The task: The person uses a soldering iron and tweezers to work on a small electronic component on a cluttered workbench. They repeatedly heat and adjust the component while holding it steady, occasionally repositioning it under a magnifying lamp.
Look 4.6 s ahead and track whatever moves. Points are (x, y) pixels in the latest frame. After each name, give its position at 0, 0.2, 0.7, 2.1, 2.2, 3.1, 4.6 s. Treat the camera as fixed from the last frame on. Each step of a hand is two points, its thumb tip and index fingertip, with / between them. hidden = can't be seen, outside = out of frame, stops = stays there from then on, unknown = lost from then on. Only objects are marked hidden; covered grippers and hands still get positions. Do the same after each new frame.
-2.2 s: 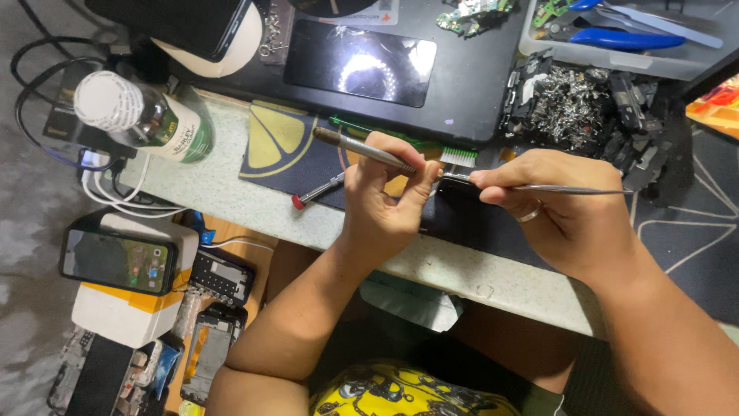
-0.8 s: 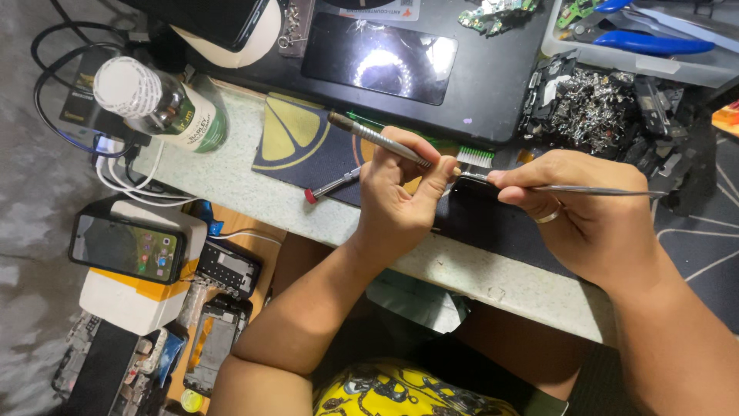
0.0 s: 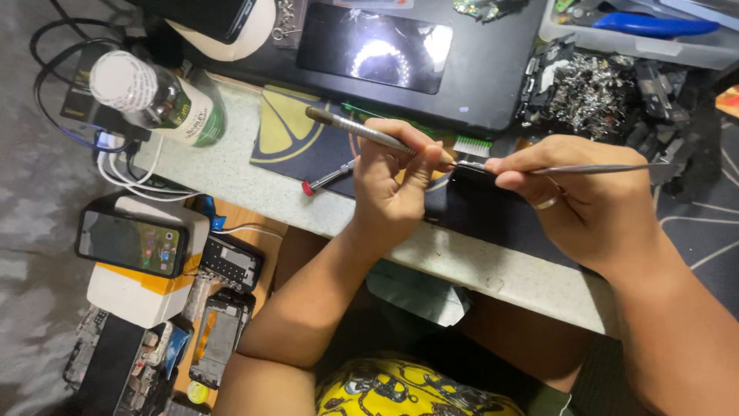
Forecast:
silver craft knife with brass end: (373, 135) (382, 139) (377, 145) (385, 146) (380, 148) (475, 144) (420, 117)
thin metal pry tool: (583, 169) (585, 173) (571, 178) (582, 177) (574, 179) (579, 189) (617, 185)
black phone screen frame with orange flex cable: (473, 174) (473, 173) (471, 176) (477, 176) (472, 177) hidden (503, 153)
left hand: (435, 149)/(418, 135) (446, 153)/(425, 140) (445, 156)/(426, 145) (449, 159)/(434, 150) (446, 159)/(436, 154) (504, 167)/(499, 157) (457, 135)/(457, 128)
right hand: (504, 170)/(505, 164) (500, 175)/(502, 166) (499, 180)/(500, 171) (503, 180)/(505, 177) (506, 178)/(501, 170) (512, 188)/(510, 173) (536, 166)/(548, 157)

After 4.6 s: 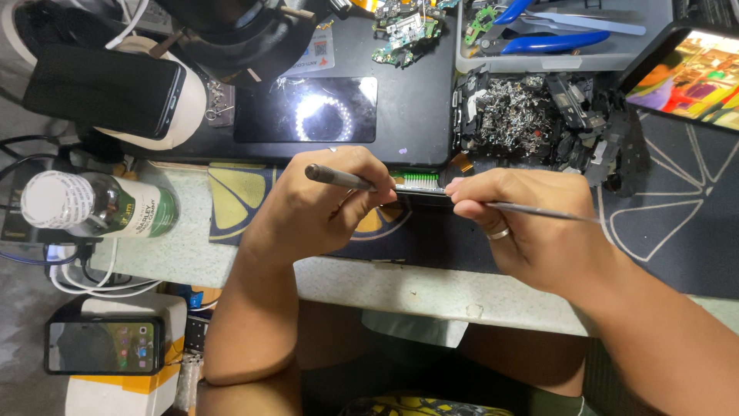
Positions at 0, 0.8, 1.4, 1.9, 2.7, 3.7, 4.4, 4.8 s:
silver craft knife with brass end: (346, 180) (353, 174) (376, 206) (381, 200) (329, 193) (347, 223) (368, 289) (375, 272)
thin metal pry tool: (531, 210) (545, 196) (521, 202) (520, 210) (554, 172) (538, 228) stops
black phone screen frame with orange flex cable: (427, 198) (424, 204) (435, 211) (435, 209) (429, 202) (424, 205) (428, 203) (439, 214)
left hand: (385, 188)/(381, 184) (398, 198)/(388, 188) (424, 206)/(422, 200) (425, 204)/(415, 201) (384, 198)/(388, 195) (412, 224)/(396, 202) (419, 247)/(414, 233) (422, 239)/(420, 225)
right hand: (460, 204)/(468, 194) (457, 198)/(459, 193) (445, 204)/(449, 197) (451, 205)/(453, 198) (467, 183)/(458, 184) (454, 224)/(444, 198) stops

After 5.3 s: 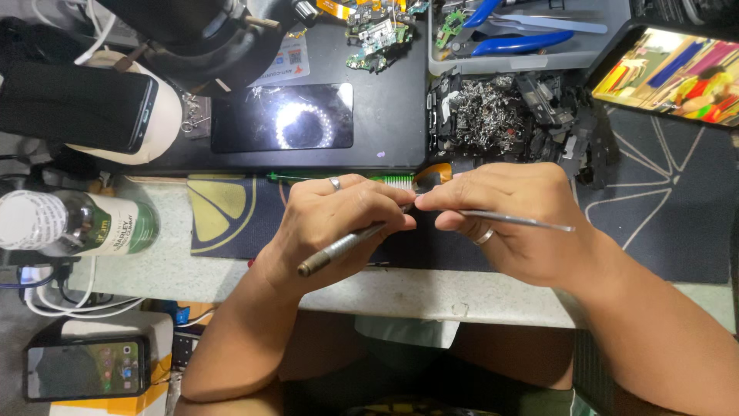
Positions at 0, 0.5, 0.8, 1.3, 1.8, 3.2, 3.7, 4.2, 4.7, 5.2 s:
silver craft knife with brass end: (349, 243) (345, 244) (350, 239) (349, 234) (355, 241) (341, 229) (343, 238) (351, 252) (352, 260) (363, 253)
thin metal pry tool: (510, 220) (511, 233) (516, 220) (514, 221) (518, 212) (505, 208) (489, 204) (505, 195) (520, 173) (518, 179)
left hand: (411, 222)/(393, 217) (407, 221)/(394, 216) (409, 222)/(390, 217) (410, 223)/(394, 216) (407, 221)/(397, 219) (406, 217)/(396, 215) (411, 222)/(403, 220) (410, 225)/(404, 226) (416, 241)/(403, 237) (413, 230)/(406, 226)
right hand: (436, 223)/(427, 201) (437, 232)/(431, 206) (442, 223)/(431, 203) (437, 221)/(426, 201) (439, 214)/(428, 195) (437, 213)/(429, 196) (435, 212)/(424, 197) (439, 211)/(426, 198) (447, 192)/(438, 189) (445, 196)/(436, 191)

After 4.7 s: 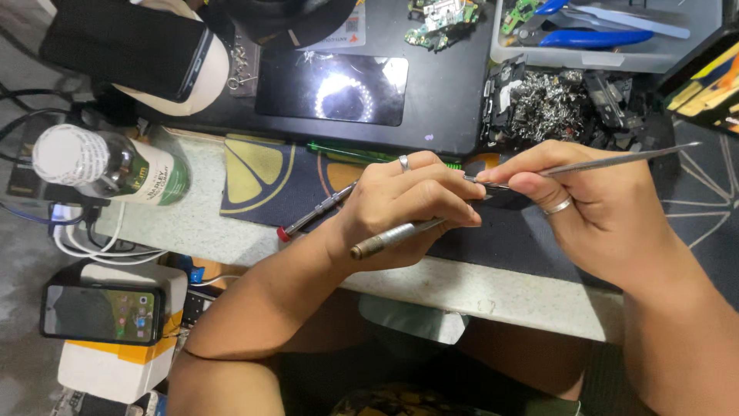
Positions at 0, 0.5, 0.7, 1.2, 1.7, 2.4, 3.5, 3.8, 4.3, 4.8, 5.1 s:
silver craft knife with brass end: (406, 231) (418, 226) (422, 221) (445, 215) (408, 205) (424, 221) (404, 196) (403, 193) (405, 177) (322, 173) (419, 229)
thin metal pry tool: (600, 162) (598, 169) (595, 170) (599, 156) (593, 170) (589, 169) (603, 178) (599, 179) (591, 182) (588, 191) (556, 221)
black phone screen frame with orange flex cable: (492, 188) (492, 192) (493, 192) (504, 188) (489, 188) (492, 190) (483, 187) (481, 187) (482, 190) (466, 184) (470, 193)
left hand: (475, 221)/(467, 213) (472, 210)/(470, 202) (481, 205)/(475, 197) (486, 195)/(480, 196) (475, 196)/(470, 194) (481, 196)/(481, 195) (456, 186)/(450, 187) (460, 188)/(452, 185) (476, 192)/(458, 175) (429, 165)/(409, 160) (420, 213)/(439, 199)
right hand: (515, 175)/(502, 171) (512, 178)/(500, 173) (511, 178)/(499, 174) (513, 170)/(500, 171) (518, 182)/(499, 172) (503, 183)/(497, 171) (511, 179)/(499, 174) (509, 182)/(500, 176) (507, 193)/(502, 182) (510, 197)/(500, 181) (496, 219)/(500, 196)

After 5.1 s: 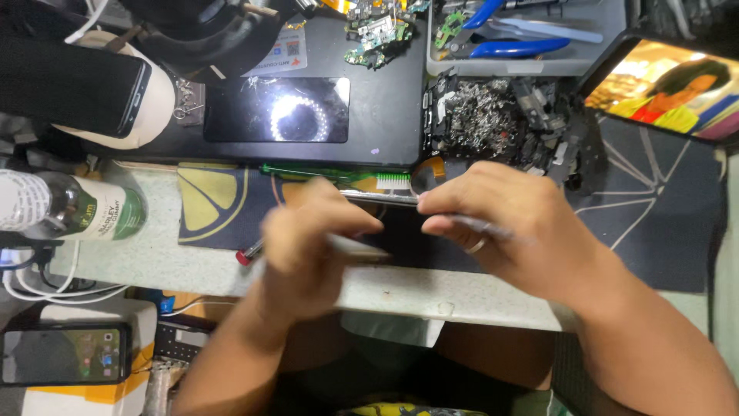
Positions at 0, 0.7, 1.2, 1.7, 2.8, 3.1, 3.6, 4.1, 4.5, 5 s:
silver craft knife with brass end: (352, 246) (419, 293) (435, 323) (378, 333) (359, 287) (365, 272) (390, 135) (543, 81) (418, 90) (269, 187)
thin metal pry tool: (479, 225) (422, 257) (434, 288) (470, 266) (491, 160) (478, 165) (498, 204) (474, 222) (495, 207) (501, 220)
black phone screen frame with orange flex cable: (398, 206) (409, 212) (421, 221) (376, 234) (410, 211) (409, 212) (405, 223) (411, 226) (407, 221) (399, 224)
left hand: (354, 229)/(367, 215) (461, 293)/(417, 238) (447, 315)/(413, 246) (349, 295)/(371, 259) (345, 274)/(333, 266) (337, 269)/(338, 266) (375, 143)/(363, 137) (519, 112)/(510, 102) (430, 113)/(427, 104) (321, 194)/(325, 182)
right hand: (425, 228)/(427, 206) (429, 263)/(425, 238) (421, 270)/(417, 252) (405, 269)/(393, 257) (427, 202)/(426, 187) (424, 198)/(425, 183) (424, 222)/(429, 210) (433, 231)/(429, 219) (438, 223)/(434, 210) (423, 222)/(415, 212)

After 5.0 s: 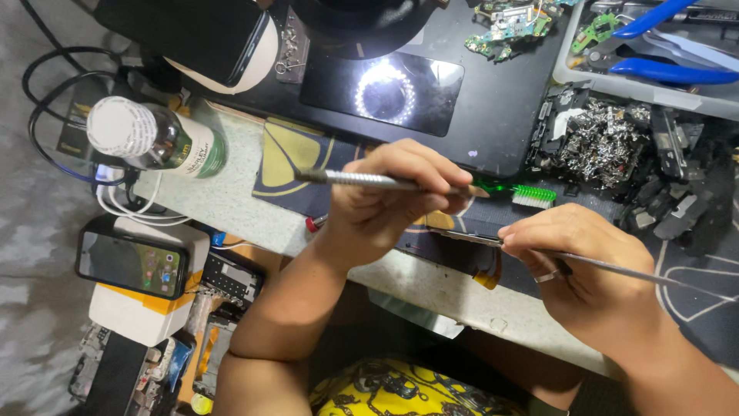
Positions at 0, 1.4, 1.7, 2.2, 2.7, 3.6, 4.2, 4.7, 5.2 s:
silver craft knife with brass end: (379, 181) (422, 215) (443, 206) (485, 225) (458, 228) (453, 243) (404, 229) (489, 239) (407, 228)
thin metal pry tool: (618, 270) (608, 276) (604, 277) (596, 275) (582, 273) (592, 269) (587, 275) (580, 265) (597, 262)
left hand: (432, 202)/(439, 189) (472, 238)/(454, 221) (483, 236)/(466, 219) (494, 239)/(488, 225) (499, 242)/(490, 230) (492, 253)/(483, 242) (477, 248)/(466, 229) (488, 235)/(498, 231) (469, 244)/(457, 234)
right hand: (516, 246)/(517, 237) (508, 248)/(512, 241) (505, 247)/(509, 240) (508, 250)/(507, 236) (527, 260)/(507, 236) (509, 248)/(509, 236) (510, 249)/(509, 236) (513, 247)/(507, 235) (504, 246)/(508, 244)

